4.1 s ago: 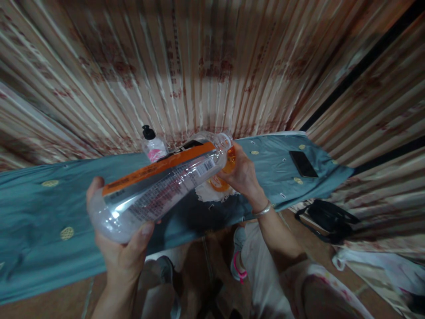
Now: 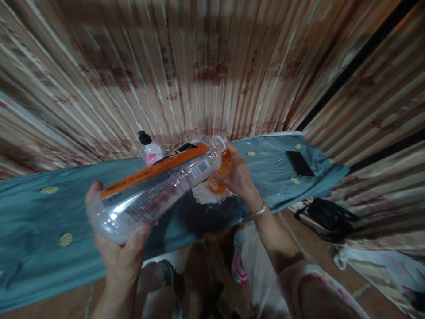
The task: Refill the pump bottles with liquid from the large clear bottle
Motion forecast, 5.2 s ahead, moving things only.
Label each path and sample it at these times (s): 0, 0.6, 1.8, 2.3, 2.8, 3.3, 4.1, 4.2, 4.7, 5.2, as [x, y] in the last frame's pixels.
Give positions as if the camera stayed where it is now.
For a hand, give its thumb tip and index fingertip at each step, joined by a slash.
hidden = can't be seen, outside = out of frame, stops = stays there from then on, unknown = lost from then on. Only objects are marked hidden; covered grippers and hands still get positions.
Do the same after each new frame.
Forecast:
large clear bottle with orange label: [153, 189] [154, 189] [153, 189] [153, 188] [153, 188] [153, 188] [153, 187] [154, 188] [157, 188] [163, 184]
left hand: [154, 224]/[99, 182] [154, 222]/[101, 183] [155, 223]/[98, 181] [156, 224]/[96, 182] [157, 223]/[98, 184] [153, 222]/[98, 184] [152, 221]/[97, 182] [152, 221]/[98, 184] [152, 214]/[117, 180] [149, 206]/[133, 184]

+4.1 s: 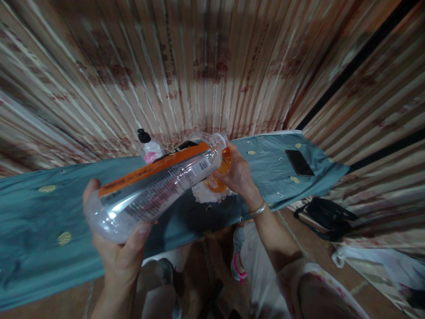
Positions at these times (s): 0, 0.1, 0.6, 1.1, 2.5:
large clear bottle with orange label: [152, 186] [153, 186] [156, 186] [162, 183] [163, 178]
left hand: [151, 220]/[95, 181] [151, 220]/[95, 182] [151, 213]/[115, 178] [148, 205]/[131, 182] [147, 197]/[133, 175]

